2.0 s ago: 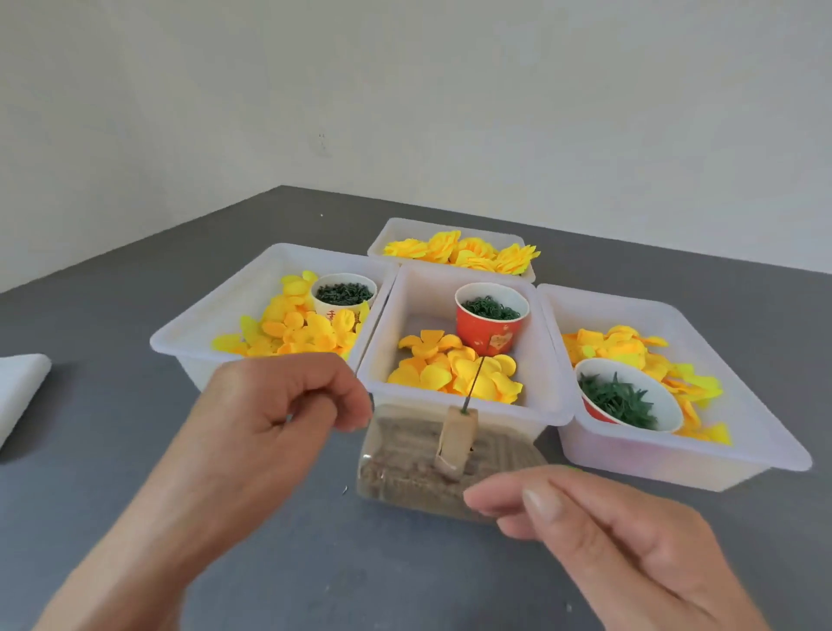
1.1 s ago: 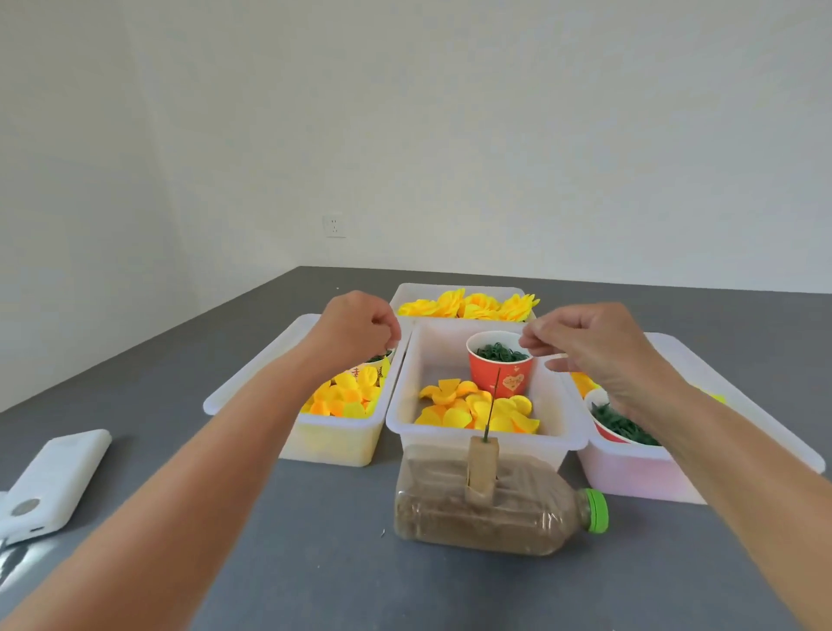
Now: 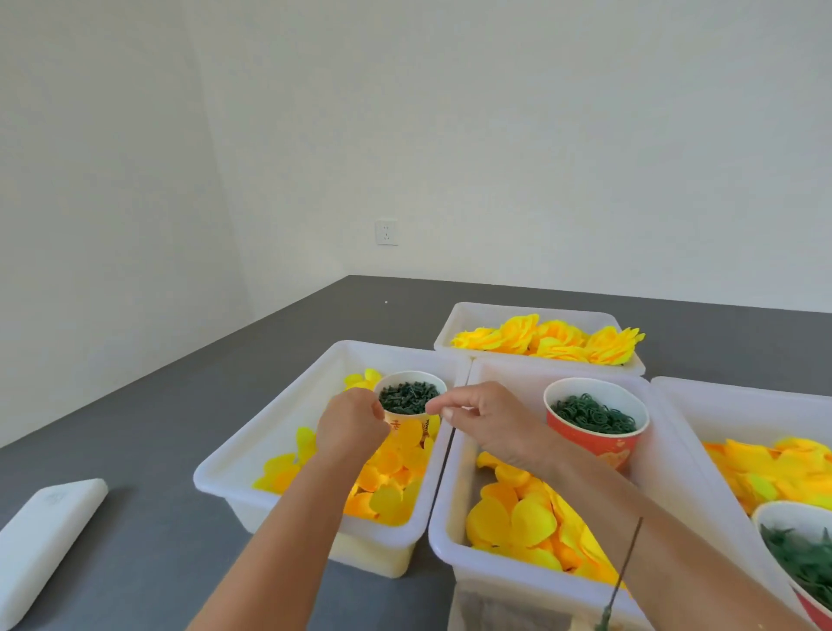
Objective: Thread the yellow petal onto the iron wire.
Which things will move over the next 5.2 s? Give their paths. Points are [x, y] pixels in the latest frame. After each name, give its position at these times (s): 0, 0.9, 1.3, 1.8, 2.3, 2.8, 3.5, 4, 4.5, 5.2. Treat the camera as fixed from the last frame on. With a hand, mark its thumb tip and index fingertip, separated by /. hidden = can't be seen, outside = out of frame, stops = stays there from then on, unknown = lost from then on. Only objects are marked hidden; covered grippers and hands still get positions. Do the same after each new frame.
small yellow fabric petal: hidden [402, 428] [412, 418] [433, 403] [422, 403] [415, 415] [425, 432] [415, 389] [427, 412] [417, 389]
left hand: [378, 421]/[382, 414] [380, 423]/[382, 422] [392, 417]/[408, 401] [438, 415]/[438, 408] [428, 393]/[436, 395] [419, 392]/[419, 403] [445, 416]/[440, 412] [416, 379]/[412, 381] [433, 396]/[434, 373] [415, 377]/[416, 382]
right hand: [443, 406]/[423, 405] [439, 420]/[419, 416] [436, 421]/[420, 411] [446, 398]/[460, 374] [442, 395]/[434, 404] [436, 391]/[427, 410] [441, 402]/[455, 421] [433, 399]/[437, 414] [446, 399]/[469, 421] [443, 393]/[442, 407]

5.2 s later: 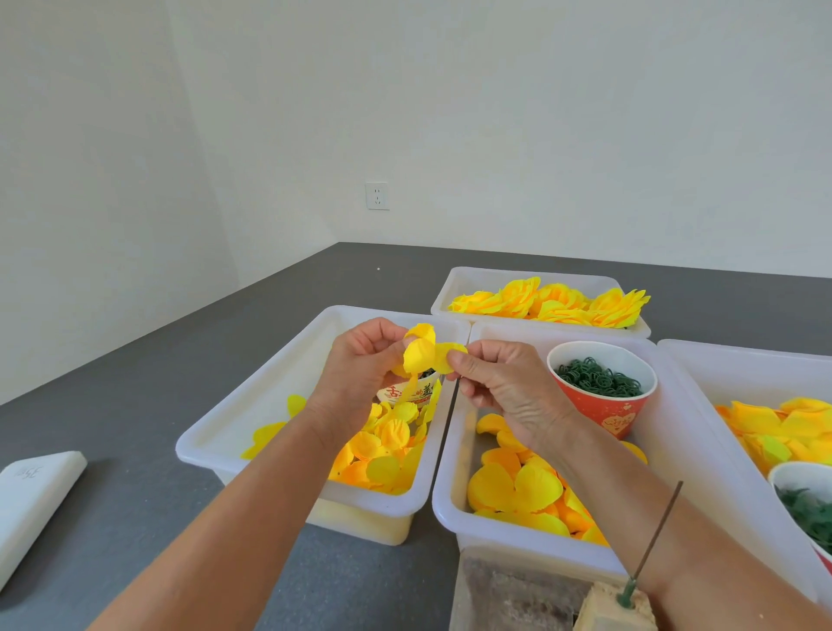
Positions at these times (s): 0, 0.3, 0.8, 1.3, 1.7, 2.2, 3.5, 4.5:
small yellow fabric petal: [419, 351] [404, 339] [372, 331] [370, 348] [364, 336] [390, 352] [424, 355] [439, 382]
small yellow fabric petal: [439, 356] [444, 361] [442, 378] [430, 360] [402, 387] [387, 431] hidden hidden
small yellow fabric petal: hidden hidden hidden hidden hidden hidden [435, 358] [451, 382]
left hand: [416, 338]/[417, 344] [402, 324]/[412, 326] [377, 318]/[386, 320] [375, 310]/[362, 334] [353, 304]/[353, 324] [387, 321]/[384, 335] [431, 351]/[419, 355] [439, 361]/[442, 370]
right hand: [446, 355]/[445, 370] [451, 349]/[471, 365] [453, 361]/[463, 352] [443, 362]/[436, 351] [425, 372]/[413, 353] [417, 372]/[408, 362] [448, 358]/[454, 378] [439, 356]/[480, 380]

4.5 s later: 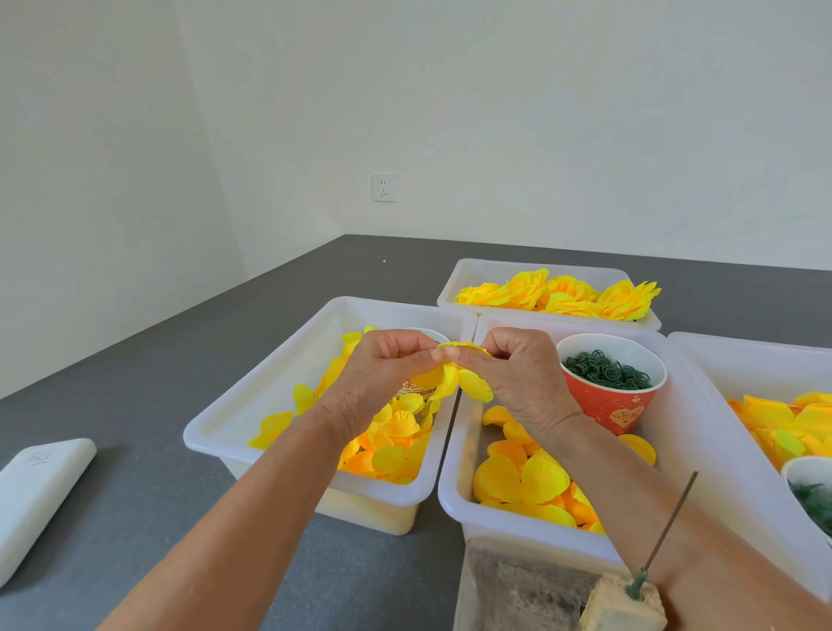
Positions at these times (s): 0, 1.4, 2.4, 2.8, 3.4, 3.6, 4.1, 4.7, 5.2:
small yellow fabric petal: [446, 372] [387, 332] [380, 396] hidden hidden hidden hidden hidden hidden
small yellow fabric petal: [458, 373] [424, 379] [414, 423] [411, 408] [399, 435] hidden hidden hidden hidden
rounded yellow fabric petal: hidden hidden hidden hidden hidden hidden [604, 476] [597, 434] [601, 416]
left hand: [446, 351]/[449, 360] [390, 329]/[382, 333] [384, 371]/[385, 364] [393, 377]/[389, 372] [403, 350]/[407, 355] [424, 350]/[427, 359] [550, 422]/[553, 419] [574, 431]/[570, 420] [577, 450]/[568, 416]
right hand: [445, 346]/[487, 371] [436, 357]/[435, 372] [410, 405]/[409, 373] [416, 386]/[414, 382] [508, 343]/[500, 348] [559, 371]/[555, 369] [582, 477]/[571, 442] [573, 403]/[592, 405] [596, 373]/[602, 386]

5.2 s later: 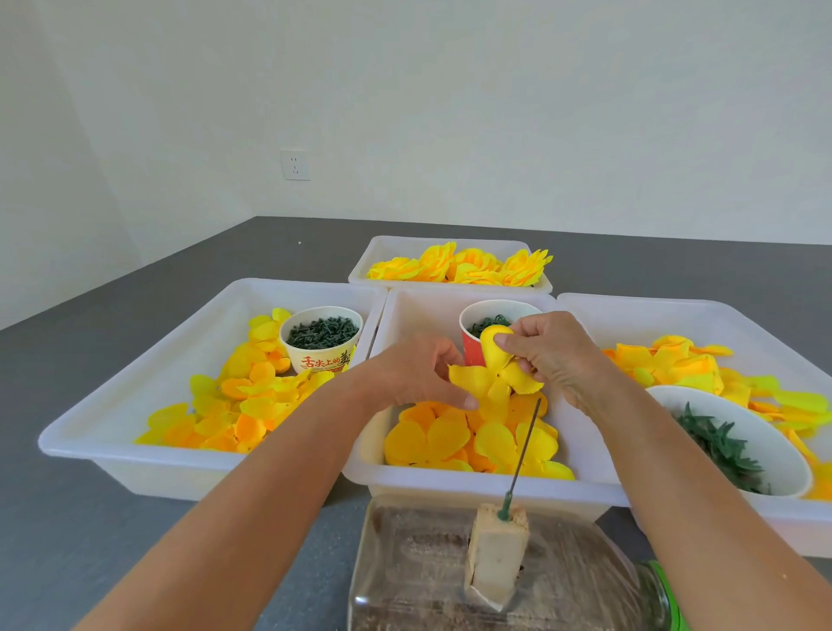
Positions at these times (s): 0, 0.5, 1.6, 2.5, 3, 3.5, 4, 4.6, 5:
rounded yellow fabric petal: [497, 372] [504, 357] [477, 360] [474, 348] [486, 330] [509, 339] [522, 399] [531, 402] [532, 431]
rounded lemon-yellow fabric petal: hidden hidden [472, 363] [439, 353] [436, 327] [448, 316] [459, 356] [470, 385] [472, 419]
left hand: [475, 405]/[468, 376] [456, 440]/[451, 427] [478, 349]/[465, 318] [438, 340]/[441, 307] [430, 306]/[432, 305] [435, 301]/[421, 312] [448, 336]/[451, 335] [467, 369]/[449, 364] [476, 410]/[451, 396]
right hand: [492, 333]/[497, 344] [501, 315]/[508, 327] [469, 324]/[473, 345] [474, 319]/[472, 328] [497, 306]/[494, 298] [500, 309]/[500, 302] [487, 355]/[489, 352] [486, 350]/[479, 342] [482, 363]/[502, 386]

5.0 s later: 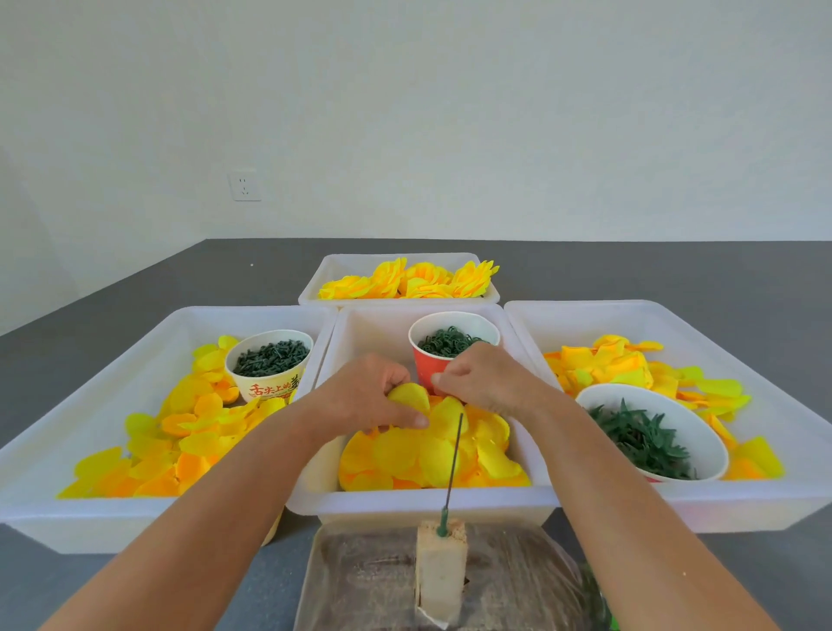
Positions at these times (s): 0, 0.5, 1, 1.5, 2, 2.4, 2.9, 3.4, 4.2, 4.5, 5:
large pointed yellow fabric petal: hidden hidden [622, 373] [608, 363] [605, 358] [604, 318] [537, 316] [520, 322] [504, 348] [526, 336] [529, 349]
left hand: [427, 424]/[401, 413] [432, 368]/[432, 369] [501, 337]/[509, 340] [515, 340]/[519, 342] [503, 345]/[508, 345] [531, 324]/[528, 317] [528, 308]/[530, 303] [506, 305]/[514, 306] [501, 304]/[508, 305] [514, 307]/[523, 312] [521, 308]/[516, 325]
right hand: [431, 376]/[450, 398] [490, 341]/[483, 342] [617, 347]/[625, 343] [625, 333]/[613, 342] [616, 342]/[608, 330] [625, 297]/[622, 282] [554, 292]/[556, 271] [538, 297]/[530, 308] [522, 316]/[510, 317] [540, 298]/[528, 300] [519, 314]/[530, 322]

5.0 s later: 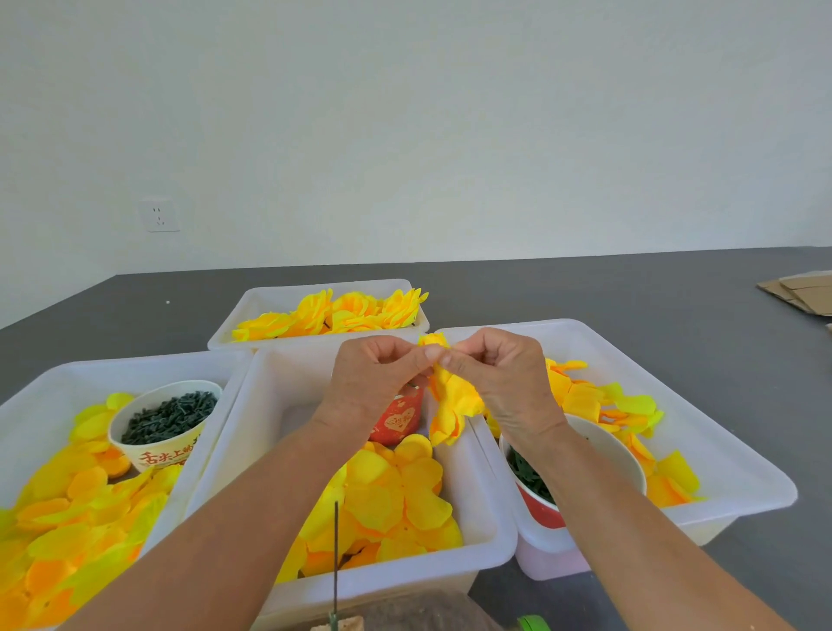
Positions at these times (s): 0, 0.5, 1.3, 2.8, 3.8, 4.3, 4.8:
large pointed yellow fabric petal: [447, 386] [431, 377] [431, 374] [439, 388] [431, 391] [416, 355] [418, 362]
left hand: [436, 344]/[432, 362] [427, 346]/[426, 351] [425, 342]/[423, 348] [433, 343]/[441, 346] [430, 351]/[419, 363] [403, 330]/[405, 336] [423, 365]/[419, 336]
right hand: [434, 351]/[446, 359] [433, 358]/[433, 361] [426, 360]/[422, 361] [440, 343]/[444, 353] [436, 352]/[448, 353] [442, 352]/[437, 354] [443, 349]/[441, 349]

